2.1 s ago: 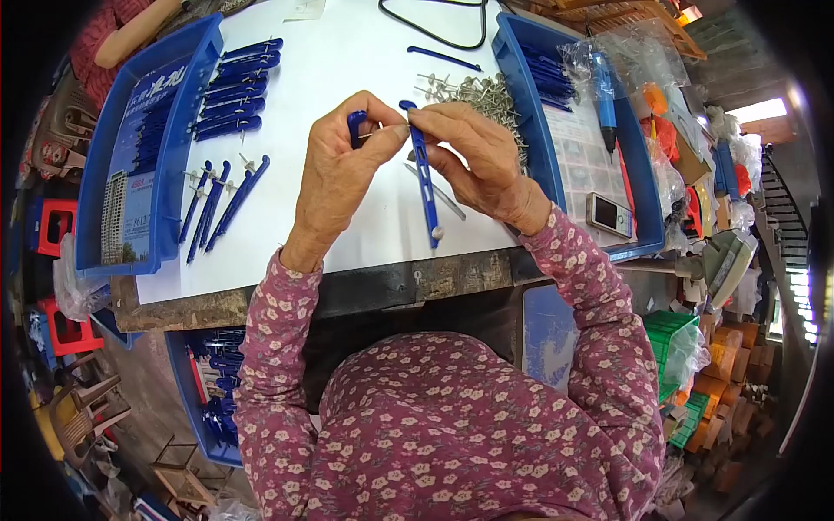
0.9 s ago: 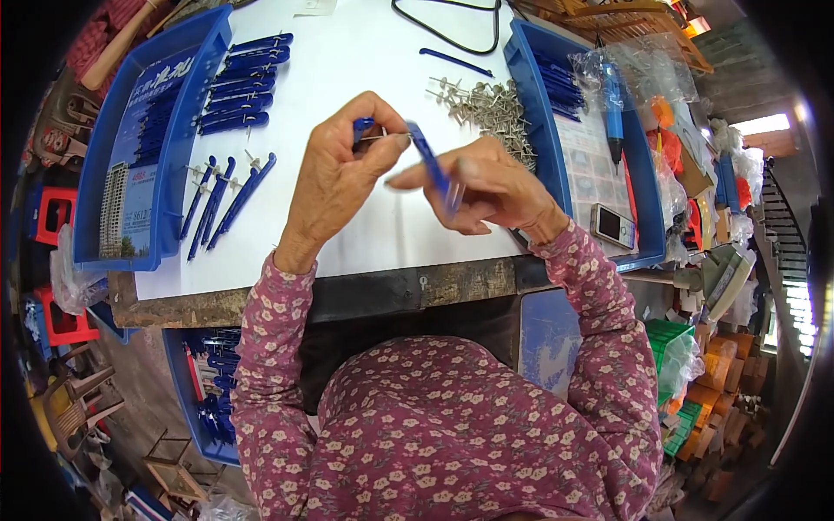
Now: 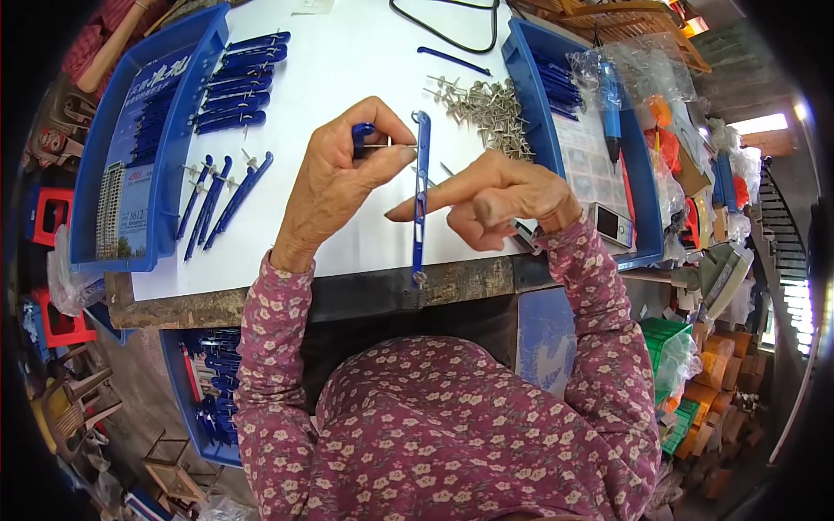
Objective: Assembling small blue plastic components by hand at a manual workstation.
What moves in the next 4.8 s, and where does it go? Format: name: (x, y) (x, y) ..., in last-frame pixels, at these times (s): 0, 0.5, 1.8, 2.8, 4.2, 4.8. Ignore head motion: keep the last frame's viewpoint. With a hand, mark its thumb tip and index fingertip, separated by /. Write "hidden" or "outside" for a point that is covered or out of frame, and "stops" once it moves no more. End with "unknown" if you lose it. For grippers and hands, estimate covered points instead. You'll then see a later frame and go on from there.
blue plastic two-leg assembly with metal threaded rod: (414, 163) (407, 146) (388, 140) (383, 155) (353, 274) (334, 285)
left hand: (410, 151)/(407, 150) (421, 156)/(416, 151) (370, 148)/(383, 100) (373, 153)/(383, 111) (327, 314)/(326, 298) (309, 307)/(307, 292)
right hand: (480, 200)/(409, 222) (459, 127)/(412, 115) (416, 158)/(419, 191) (406, 172)/(396, 184) (383, 293)/(383, 262) (378, 303)/(353, 255)

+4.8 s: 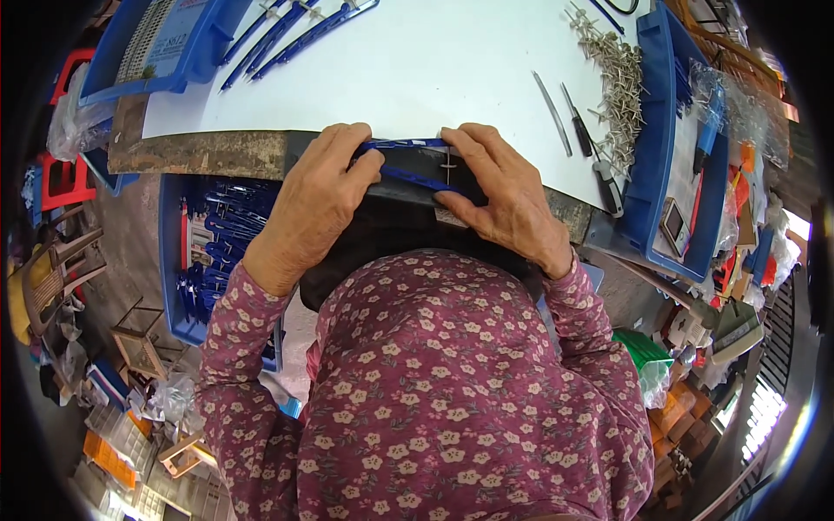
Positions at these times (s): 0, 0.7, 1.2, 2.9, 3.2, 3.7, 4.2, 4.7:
blue plastic two-leg assembly with metal threaded rod: (407, 159) (412, 165) (423, 173) (321, 161) (397, 169) (418, 170) (302, 162) (344, 164)
left hand: (364, 178)/(371, 157) (361, 174)/(368, 161) (370, 176)/(385, 161) (271, 178)/(276, 162) (354, 177)/(350, 168) (372, 172)/(370, 169) (253, 179)/(255, 163) (295, 172)/(295, 164)
right hand: (448, 198)/(446, 131) (453, 210)/(462, 140) (466, 219)/(476, 153) (361, 206)/(360, 129) (435, 218)/(450, 147) (462, 221)/(467, 151) (351, 197)/(339, 133) (389, 201)/(389, 150)

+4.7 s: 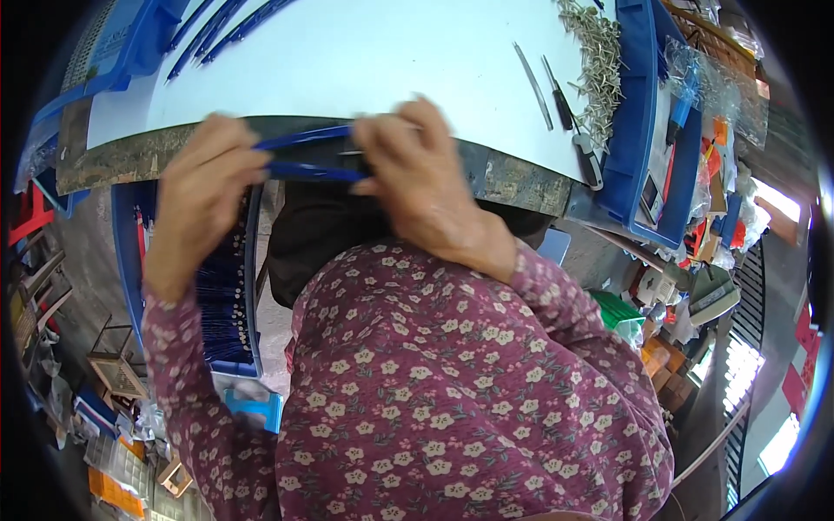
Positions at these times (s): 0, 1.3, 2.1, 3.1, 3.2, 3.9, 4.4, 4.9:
blue plastic two-leg assembly with metal threaded rod: (306, 152) (399, 147) (361, 155) (237, 154) (239, 149) (262, 146) (385, 156) (381, 158)
left hand: (251, 168)/(251, 159) (337, 153)/(355, 143) (302, 164)/(306, 158) (200, 174)/(207, 160) (195, 178)/(200, 164) (212, 167)/(217, 153) (324, 155)/(338, 144) (324, 163)/(335, 150)
right hand: (358, 188)/(355, 132) (446, 185)/(451, 130) (410, 183)/(404, 138) (321, 166)/(309, 143) (315, 164)/(302, 140) (325, 165)/(321, 133) (435, 187)/(437, 151) (432, 186)/(430, 148)

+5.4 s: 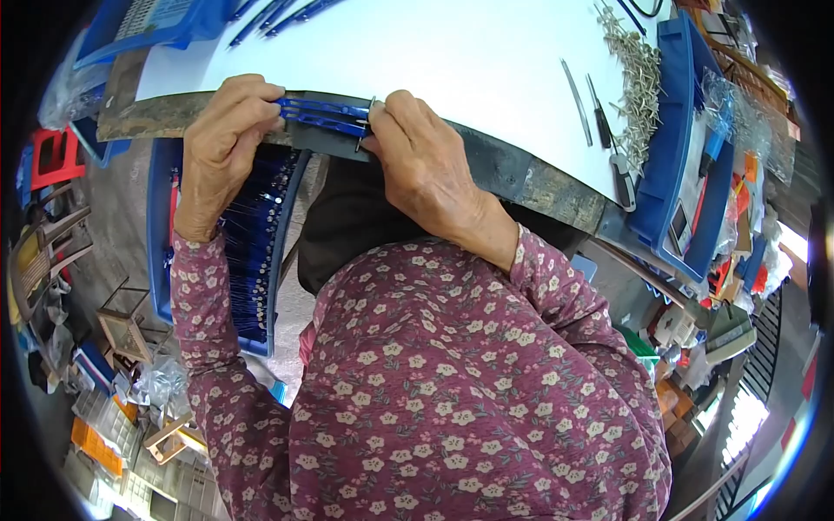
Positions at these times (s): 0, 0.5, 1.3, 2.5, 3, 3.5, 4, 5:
blue plastic two-leg assembly with metal threaded rod: (322, 116) (437, 140) (302, 112) (371, 127) (400, 165) (405, 168) (504, 95) (542, 41)
left hand: (270, 117)/(275, 110) (383, 134)/(386, 131) (243, 120)/(248, 112) (318, 135)/(335, 109) (393, 213)/(390, 189) (414, 212)/(417, 195) (495, 156)/(495, 135) (540, 70)/(542, 71)
right hand: (377, 145)/(372, 110) (481, 171)/(484, 136) (356, 132)/(357, 111) (427, 146)/(425, 116) (436, 132)/(432, 104) (439, 129)/(433, 109) (527, 83)/(506, 59) (557, 34)/(547, 25)

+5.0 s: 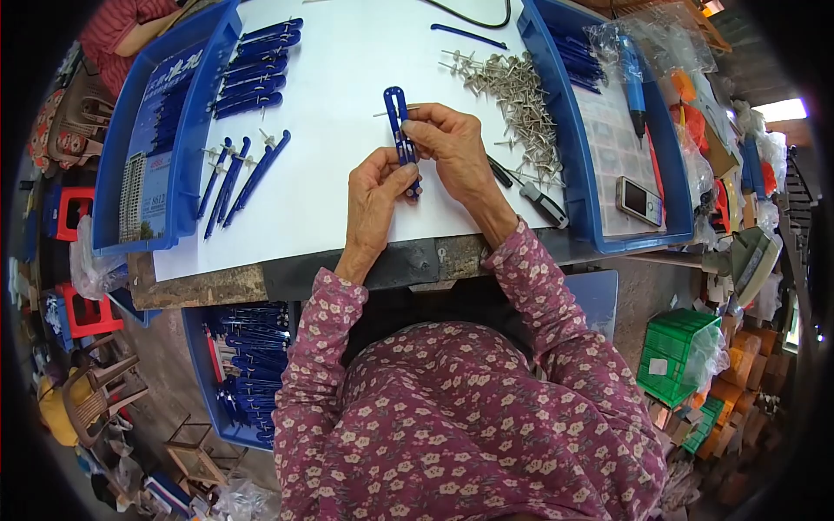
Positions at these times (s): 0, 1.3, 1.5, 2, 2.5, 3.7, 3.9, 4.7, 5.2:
blue plastic two-leg assembly with metal threaded rod: (401, 138) (411, 146) (413, 146) (419, 142) (418, 169) (305, 267) (304, 267) (354, 258) (284, 276)
left hand: (411, 164)/(417, 161) (412, 169)/(418, 170) (415, 172)/(421, 173) (417, 173)/(422, 173) (404, 203)/(413, 197) (284, 280)/(274, 262) (278, 283)/(274, 259) (326, 273)/(323, 249) (259, 291)/(256, 267)
right hand: (406, 125)/(400, 120) (404, 122)/(402, 117) (403, 117)/(406, 126) (407, 120)/(411, 99) (429, 131)/(416, 125) (347, 270)/(328, 249) (346, 273)/(327, 252) (398, 265)/(381, 247) (322, 278)/(310, 264)

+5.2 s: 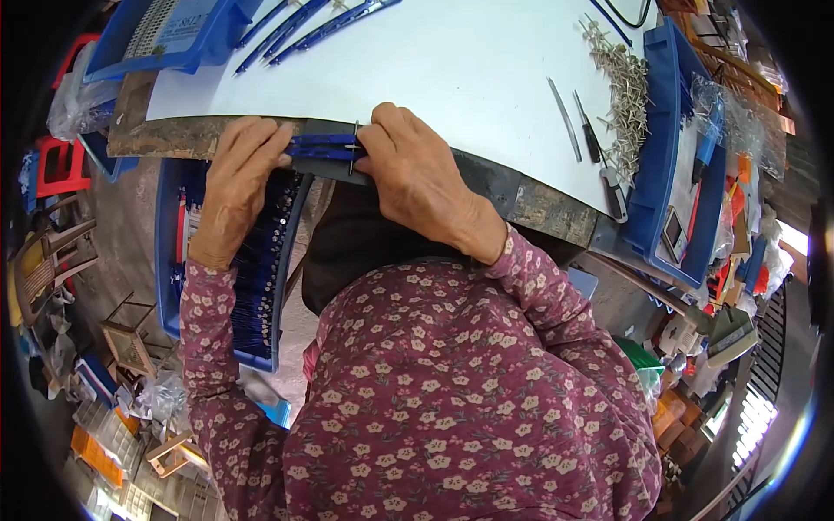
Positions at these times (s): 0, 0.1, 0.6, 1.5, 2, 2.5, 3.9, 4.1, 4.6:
blue plastic two-leg assembly with metal threaded rod: (322, 147) (338, 148) (376, 146) (338, 153) (440, 171) (458, 167) (500, 144) (507, 143) (469, 153)
left hand: (276, 158)/(289, 125) (291, 155)/(305, 123) (327, 159)/(339, 125) (294, 169)/(307, 135) (399, 188)/(411, 161) (441, 178)/(455, 139) (456, 161)/(479, 117) (484, 169)/(495, 119) (451, 162)/(456, 133)
right hand: (368, 165)/(366, 144) (387, 168)/(386, 147) (417, 174)/(413, 140) (383, 173)/(377, 131) (482, 186)/(488, 141) (486, 181)/(504, 141) (584, 144)/(578, 124) (547, 143)/(553, 123) (464, 180)/(444, 166)

